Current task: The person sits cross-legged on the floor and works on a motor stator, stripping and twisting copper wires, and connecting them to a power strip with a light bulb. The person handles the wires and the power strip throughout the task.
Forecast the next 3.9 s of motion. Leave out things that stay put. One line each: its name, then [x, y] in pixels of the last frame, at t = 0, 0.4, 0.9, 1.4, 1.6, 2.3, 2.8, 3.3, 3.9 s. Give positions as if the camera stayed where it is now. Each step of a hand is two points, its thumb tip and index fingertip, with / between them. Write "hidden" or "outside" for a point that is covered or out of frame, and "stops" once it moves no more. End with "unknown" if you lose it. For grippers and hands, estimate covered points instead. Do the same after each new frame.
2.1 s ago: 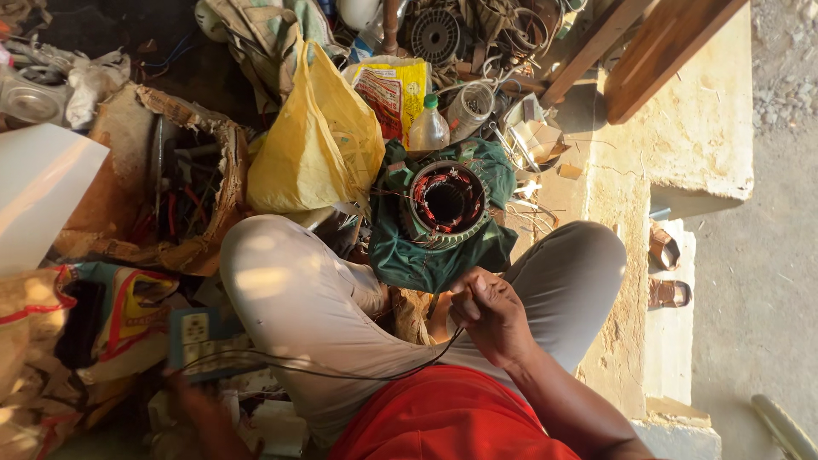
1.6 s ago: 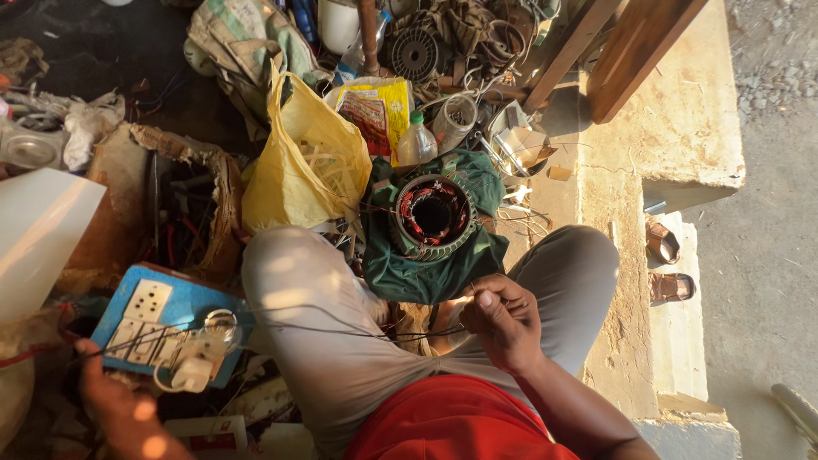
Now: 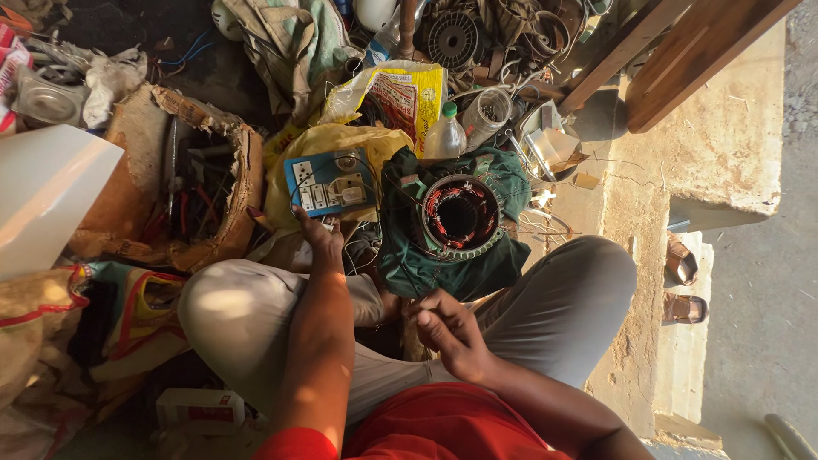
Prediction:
blue power strip with light bulb: [329, 183] [350, 176] stops
black two-wire cord with white plug: [377, 284] [381, 309] [450, 290] [365, 343] [360, 357] [436, 264] [486, 284] [421, 280] [416, 300]
left hand: [286, 201]/[310, 193] [261, 202]/[266, 201] outside [202, 303]/[156, 284] [402, 321]/[363, 279] [228, 191]/[186, 187] [262, 208]/[267, 192] [228, 131]/[191, 96] [304, 176]/[293, 147]
right hand: [425, 321]/[411, 315] [449, 345]/[446, 325] [775, 279]/[774, 281] outside/[806, 327] [560, 453]/[480, 435] [695, 278]/[682, 277] [682, 305]/[680, 269] [563, 345]/[534, 330] [487, 332]/[467, 316]

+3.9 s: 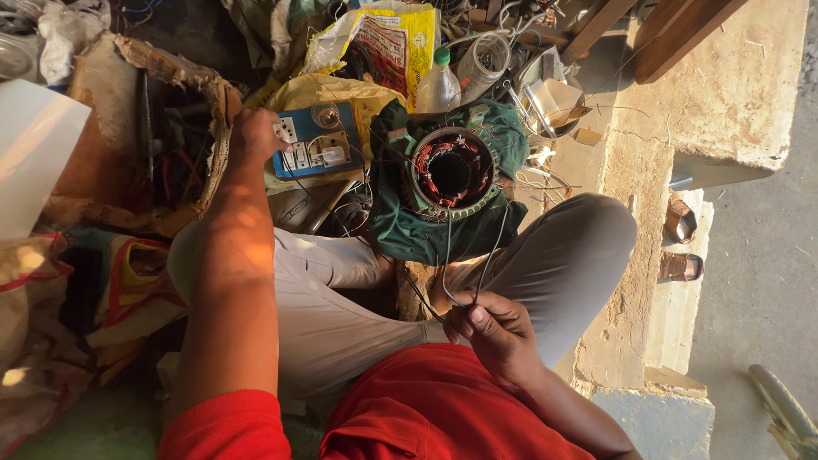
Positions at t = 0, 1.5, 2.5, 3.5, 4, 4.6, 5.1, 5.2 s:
black two-wire cord with white plug: [409, 279] [453, 279] [473, 157] [456, 161] [433, 267] [435, 274] stops
left hand: [290, 149]/[278, 118] [304, 202]/[300, 188] [396, 116]/[386, 108] [387, 120]/[376, 115] [383, 120]/[372, 119] [381, 124]/[368, 125] stops
right hand: [479, 315]/[458, 299] [502, 293]/[486, 273] [483, 200]/[483, 186] [468, 190]/[464, 176] [490, 273]/[489, 264] [494, 275]/[491, 269] [485, 272]/[485, 255] [487, 270]/[487, 254]

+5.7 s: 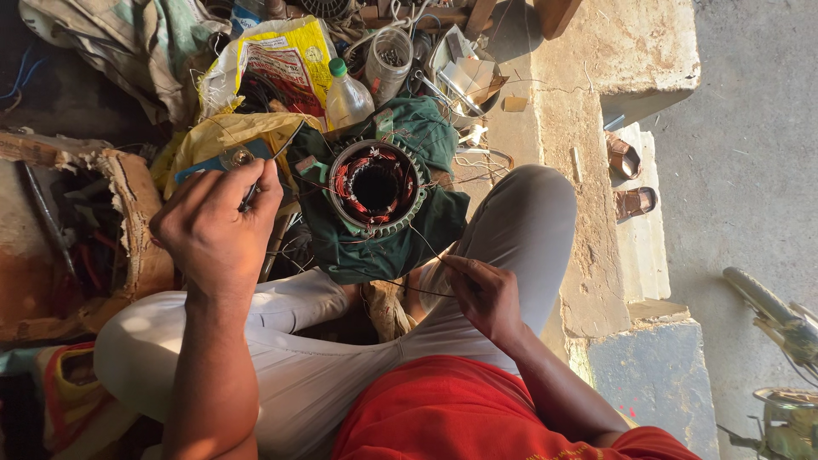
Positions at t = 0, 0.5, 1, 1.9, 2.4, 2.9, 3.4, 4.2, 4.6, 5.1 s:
black two-wire cord with white plug: [409, 285] [402, 285] [400, 286] [426, 283] [446, 238] [455, 229] [451, 233] [448, 230] [454, 232] [467, 229]
left hand: [267, 167]/[256, 169] [269, 165]/[252, 166] [262, 166]/[245, 171] [254, 189]/[241, 178] [349, 262]/[340, 259] [365, 262]/[358, 261] [368, 268]/[360, 265] stops
right hand: [451, 270]/[446, 255] [452, 264]/[446, 249] [451, 264]/[447, 249] [481, 259]/[479, 245] [534, 176]/[537, 161] [556, 157]/[561, 141] [545, 154]/[550, 141] [547, 158]/[549, 146] [545, 162]/[548, 150] [549, 168]/[553, 155]

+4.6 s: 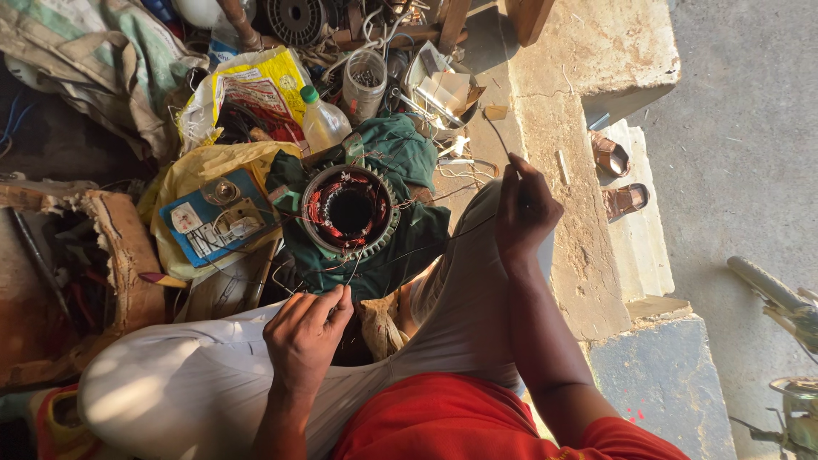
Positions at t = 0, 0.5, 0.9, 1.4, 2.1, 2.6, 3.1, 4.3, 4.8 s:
black two-wire cord with white plug: [428, 245] [441, 242] [424, 282] [424, 286] [417, 299] [370, 276] [305, 330] [297, 342] [324, 312]
thin copper lead wire: [441, 197] [441, 197] [441, 197] [441, 197] [441, 197] [441, 197] [441, 197] [441, 197] [423, 227]
left hand: [347, 290]/[338, 289] [347, 292]/[337, 289] [346, 291]/[337, 291] [347, 290]/[338, 290] [347, 290]/[339, 290] [324, 314]/[328, 303] [281, 316]/[286, 309] [267, 327]/[263, 317] [302, 304]/[300, 293]
right hand: [512, 169]/[513, 157] [517, 174]/[519, 162] [512, 233]/[517, 222] [511, 237]/[513, 226] [494, 243]/[495, 233] [423, 310]/[422, 300] [410, 247]/[420, 237] [526, 92]/[575, 64] [435, 240]/[430, 228]

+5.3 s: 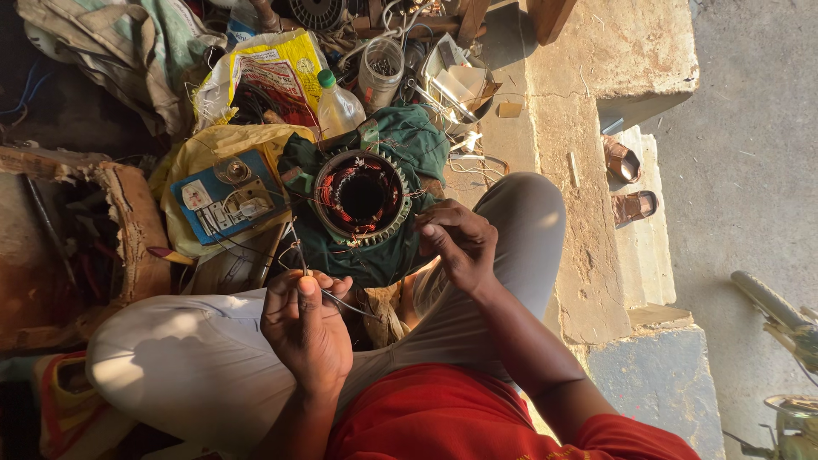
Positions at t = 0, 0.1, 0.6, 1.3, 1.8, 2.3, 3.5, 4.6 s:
black two-wire cord with white plug: [330, 295] [332, 295] [361, 223] [398, 155] [401, 152] [394, 147] stops
thin copper lead wire: [424, 212] [423, 211] [424, 210] [439, 204] [440, 210] [432, 198] [440, 207] [437, 206]
left hand: [308, 284]/[305, 276] [309, 282]/[307, 275] [357, 210]/[356, 207] [402, 161]/[399, 163] [403, 157]/[399, 159] [396, 155]/[391, 158] stops
right hand: [426, 228]/[422, 223] [433, 225]/[428, 222] [446, 223]/[433, 227] [457, 215]/[448, 224] [473, 218]/[465, 226] [440, 214]/[432, 206] [447, 213]/[458, 219] [452, 214]/[446, 203]

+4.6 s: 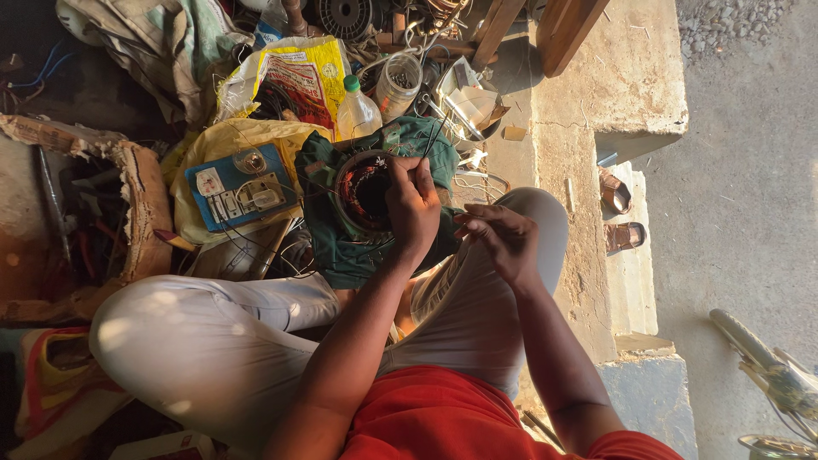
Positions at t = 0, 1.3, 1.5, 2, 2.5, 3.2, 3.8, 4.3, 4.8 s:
black two-wire cord with white plug: [423, 157] [425, 157] [428, 157] [431, 157] [433, 157] [384, 288] [392, 288] [385, 275] [375, 277]
thin copper lead wire: [458, 215] [450, 197] [466, 194] [455, 204] [464, 216] hidden hidden hidden [479, 203]
left hand: [428, 163]/[421, 164] [429, 165]/[422, 165] [431, 164]/[424, 165] [434, 163]/[427, 165] [435, 164]/[428, 163] [374, 272]/[364, 266] [303, 313]/[293, 310] [268, 279]/[262, 285] [270, 263]/[264, 271]
right hand: [474, 222]/[468, 212] [459, 207]/[451, 192] [482, 196]/[457, 202] [495, 201]/[468, 219] [544, 248]/[502, 242] [408, 317]/[408, 300] [451, 296]/[442, 282] [459, 280]/[455, 267] [456, 260]/[456, 253]

